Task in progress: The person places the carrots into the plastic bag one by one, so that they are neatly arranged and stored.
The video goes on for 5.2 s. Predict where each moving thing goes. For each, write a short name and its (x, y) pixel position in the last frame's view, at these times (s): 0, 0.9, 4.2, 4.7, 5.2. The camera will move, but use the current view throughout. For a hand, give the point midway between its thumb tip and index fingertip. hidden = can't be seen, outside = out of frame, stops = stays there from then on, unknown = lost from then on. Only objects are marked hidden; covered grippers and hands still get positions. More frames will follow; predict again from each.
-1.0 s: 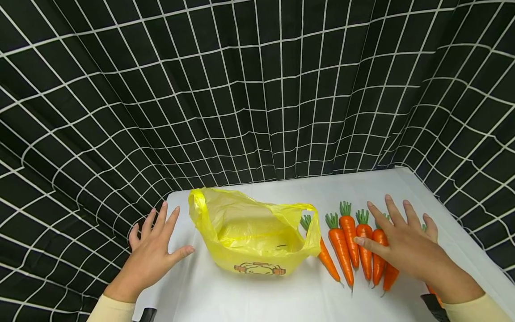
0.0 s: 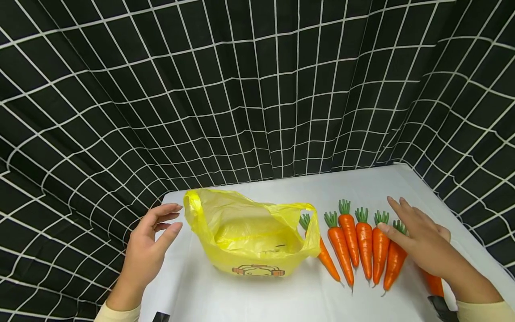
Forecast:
left hand: (183, 215) (200, 210) (198, 217) stops
right hand: (390, 211) (462, 215) unknown

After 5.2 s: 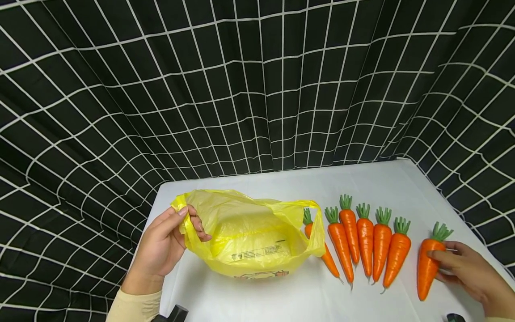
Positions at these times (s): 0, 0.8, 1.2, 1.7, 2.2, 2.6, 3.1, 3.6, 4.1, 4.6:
orange carrot with green top: hidden (425, 240) (420, 234) (413, 230) (406, 228) (395, 231) (371, 232) (354, 242) (344, 249) (333, 255)

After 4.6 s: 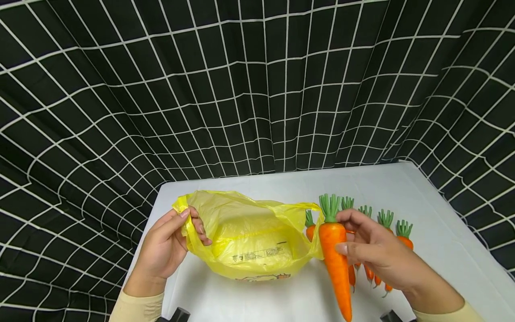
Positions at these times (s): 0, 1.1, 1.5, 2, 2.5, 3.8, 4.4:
orange carrot with green top: (336, 258) (297, 273) (287, 262) (270, 257) (252, 237) (222, 245) (218, 232)
right hand: (341, 235) (297, 252) (284, 239) (265, 235) (247, 217) (217, 229) (218, 216)

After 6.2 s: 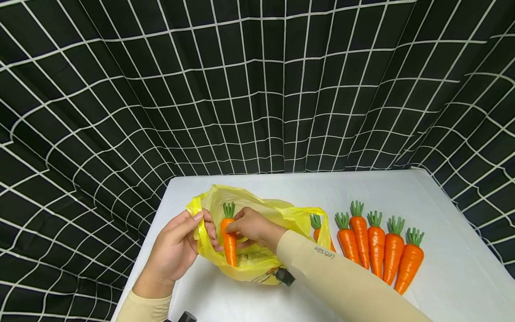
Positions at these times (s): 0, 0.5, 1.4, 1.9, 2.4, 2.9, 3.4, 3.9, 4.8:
orange carrot with green top: (229, 236) (240, 244) stops
right hand: (234, 226) (232, 229) (229, 214) (232, 203) (238, 198) (259, 187) (279, 180) (309, 173) (365, 182)

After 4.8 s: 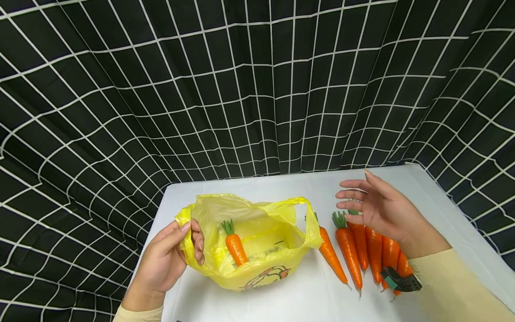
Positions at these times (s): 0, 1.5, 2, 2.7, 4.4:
right hand: (357, 180) (450, 230) (444, 235) (430, 234) (413, 240)

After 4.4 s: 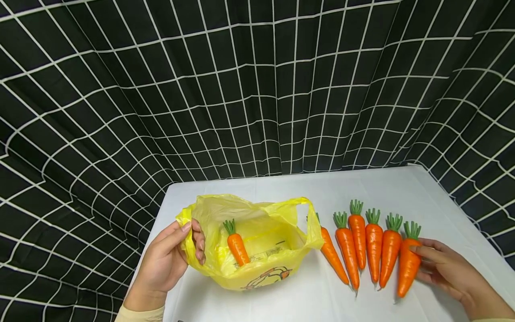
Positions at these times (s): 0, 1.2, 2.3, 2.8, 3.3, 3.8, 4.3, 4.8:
orange carrot with green top: (409, 260) (400, 248) (387, 240) (375, 232) (364, 235) (351, 235) (334, 238) (317, 249)
right hand: (416, 241) (408, 229) (394, 219) (381, 212) (369, 210) (356, 210) (338, 214) (320, 225)

